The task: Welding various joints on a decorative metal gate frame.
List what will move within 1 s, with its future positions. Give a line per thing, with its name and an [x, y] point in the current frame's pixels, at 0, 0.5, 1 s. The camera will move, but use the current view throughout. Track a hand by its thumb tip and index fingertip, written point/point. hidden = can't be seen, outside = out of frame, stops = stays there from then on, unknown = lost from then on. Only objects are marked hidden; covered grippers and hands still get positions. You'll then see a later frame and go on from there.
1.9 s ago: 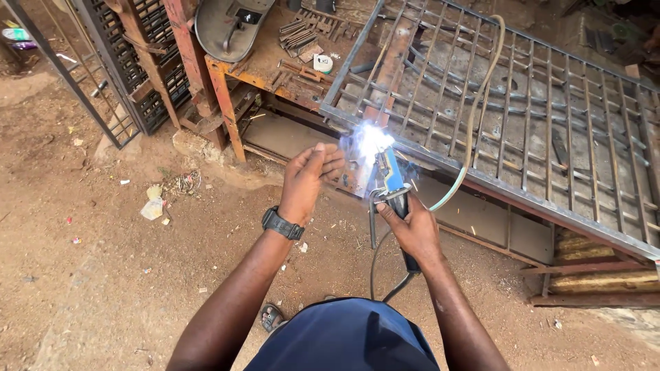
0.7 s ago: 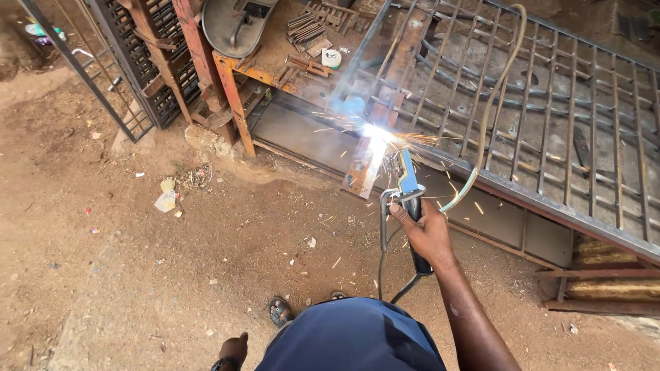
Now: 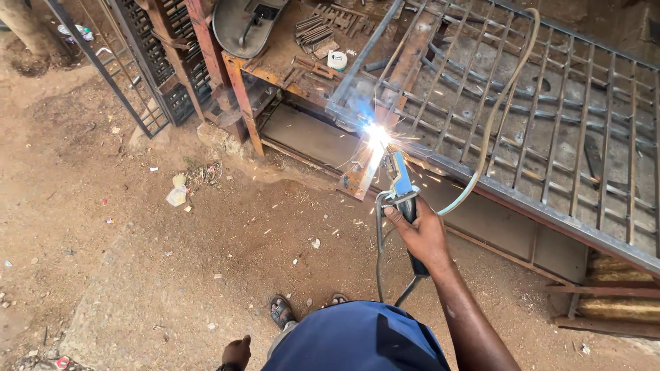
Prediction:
blue and black welding electrode holder with cable: [404, 195] [409, 196] [410, 182]
left hand: [250, 332]/[248, 345] [251, 342]/[251, 354] [249, 347]/[253, 363]
right hand: [387, 211]/[399, 204] [395, 212]/[407, 213] [394, 201]/[414, 189]

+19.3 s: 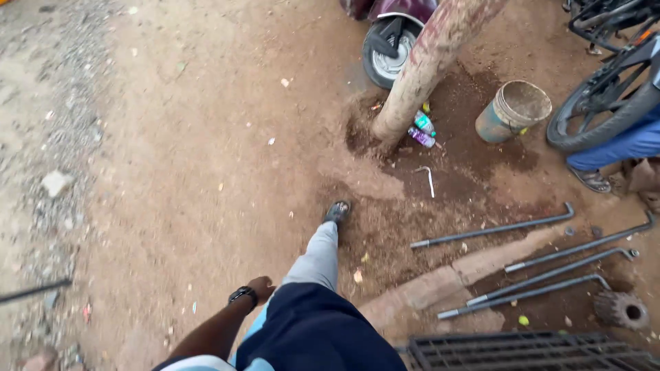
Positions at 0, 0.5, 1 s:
left hand: [276, 289]/[269, 289] [281, 227]/[275, 229] [312, 169]/[310, 172]

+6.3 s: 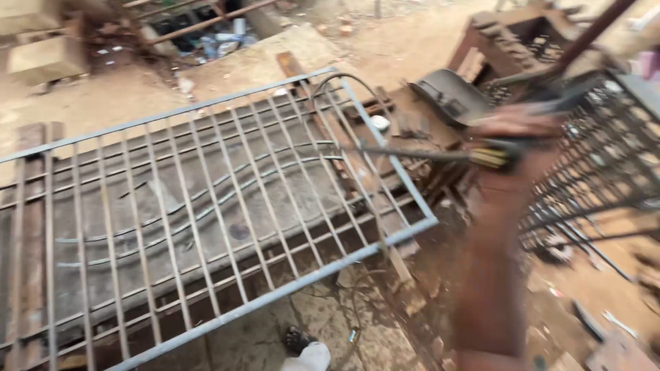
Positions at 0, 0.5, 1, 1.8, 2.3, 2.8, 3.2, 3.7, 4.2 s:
blue and black welding electrode holder with cable: [510, 139] [539, 355] outside outside [500, 314] [474, 286] [468, 264] [465, 267] [461, 264]

